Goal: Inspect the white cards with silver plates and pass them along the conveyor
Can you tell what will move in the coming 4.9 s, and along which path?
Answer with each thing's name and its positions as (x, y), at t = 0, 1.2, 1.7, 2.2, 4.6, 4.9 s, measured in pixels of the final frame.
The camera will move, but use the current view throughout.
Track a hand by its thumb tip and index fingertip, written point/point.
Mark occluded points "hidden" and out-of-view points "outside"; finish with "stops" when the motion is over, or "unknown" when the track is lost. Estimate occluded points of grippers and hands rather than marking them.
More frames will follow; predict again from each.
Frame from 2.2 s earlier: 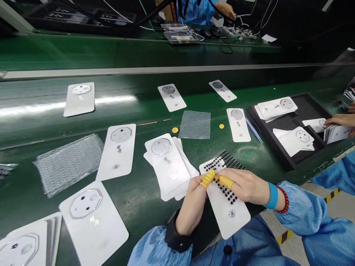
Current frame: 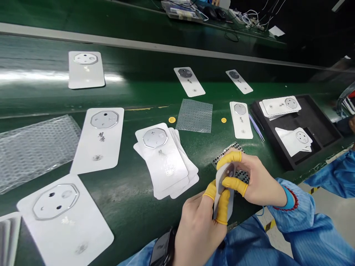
white card with silver plate: (224, 194) (291, 132) (293, 138) stops
white card with silver plate: (239, 81) (239, 81) (239, 55) (239, 23) (185, 186) (220, 200)
right hand: (223, 180)/(217, 172) (310, 122)/(310, 119) unknown

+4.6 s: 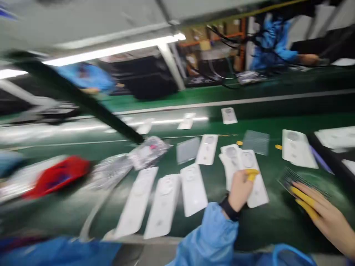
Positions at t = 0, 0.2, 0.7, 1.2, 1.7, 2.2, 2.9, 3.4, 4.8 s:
sheet of black dot stickers: hidden (293, 180) (280, 176) (279, 180) (282, 181) (290, 181) stops
white card with silver plate: (254, 178) (278, 192) (278, 192) (278, 192) (278, 192) (267, 178) (271, 184) (272, 183) (271, 181)
left hand: (255, 177)/(257, 174) (277, 186)/(279, 190) (279, 191)/(277, 190) (274, 187)/(273, 194) (271, 188)/(271, 195) (269, 180)/(260, 165) (275, 193)/(275, 183) (274, 191)/(274, 178) (268, 187)/(270, 175)

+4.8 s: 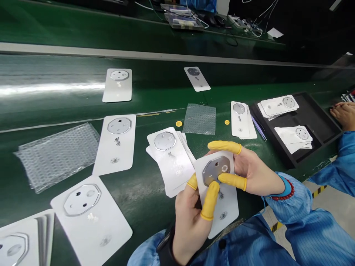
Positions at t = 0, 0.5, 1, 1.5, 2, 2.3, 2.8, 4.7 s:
sheet of black dot stickers: (239, 163) (239, 163) (239, 163) (239, 163) (239, 163) (239, 162) (239, 162) (234, 157)
white card with silver plate: (218, 192) (218, 194) (213, 191) (213, 191) (212, 196) (213, 189) (198, 177) hidden
left hand: (216, 187)/(218, 173) (217, 186)/(217, 173) (217, 185)/(211, 170) (220, 186)/(216, 171) (217, 187)/(214, 176) (220, 179)/(215, 168) (202, 168)/(194, 150) unknown
right hand: (220, 181)/(209, 147) (221, 180)/(210, 147) (220, 181)/(208, 150) (222, 183)/(211, 152) (228, 183)/(212, 152) (221, 173)/(210, 142) (249, 174)/(241, 167) (246, 164)/(244, 165)

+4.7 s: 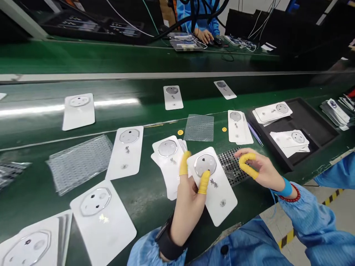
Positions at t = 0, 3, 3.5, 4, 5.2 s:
sheet of black dot stickers: (233, 166) (233, 166) (233, 166) (233, 166) (223, 172)
white card with silver plate: (225, 89) hidden hidden (188, 176) (218, 189)

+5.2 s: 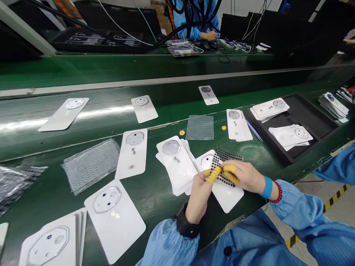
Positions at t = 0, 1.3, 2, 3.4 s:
sheet of black dot stickers: (225, 167) (229, 153) stops
white card with silver plate: (221, 183) (218, 176) (223, 182) (221, 198)
left hand: (220, 173)/(222, 173) (213, 186)/(215, 177) (220, 188)/(222, 181) (223, 190)/(226, 186)
right hand: (226, 173)/(224, 173) (219, 169)/(227, 152) (221, 175)/(219, 166) (218, 173)/(213, 161)

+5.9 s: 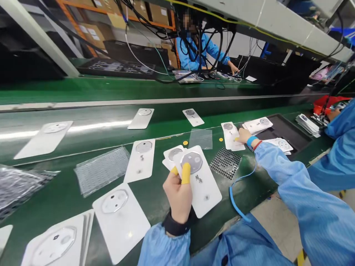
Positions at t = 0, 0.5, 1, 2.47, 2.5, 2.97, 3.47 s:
sheet of black dot stickers: (226, 163) (226, 161) (220, 170) (221, 170) (223, 168) (224, 158) (224, 158)
white card with silver plate: (200, 181) (203, 185) (217, 187) (217, 187) (213, 183) (219, 184) (215, 180)
left hand: (190, 163)/(190, 162) (198, 167)/(201, 168) (222, 169)/(220, 174) (212, 168)/(211, 170) (211, 167)/(209, 167) (217, 172)/(208, 163) (214, 177)/(208, 161)
right hand: (232, 134)/(234, 132) (230, 168)/(225, 163) (229, 174)/(223, 168) (231, 172)/(229, 174) (232, 171)/(231, 174) (220, 168)/(218, 167) (218, 170)/(219, 164)

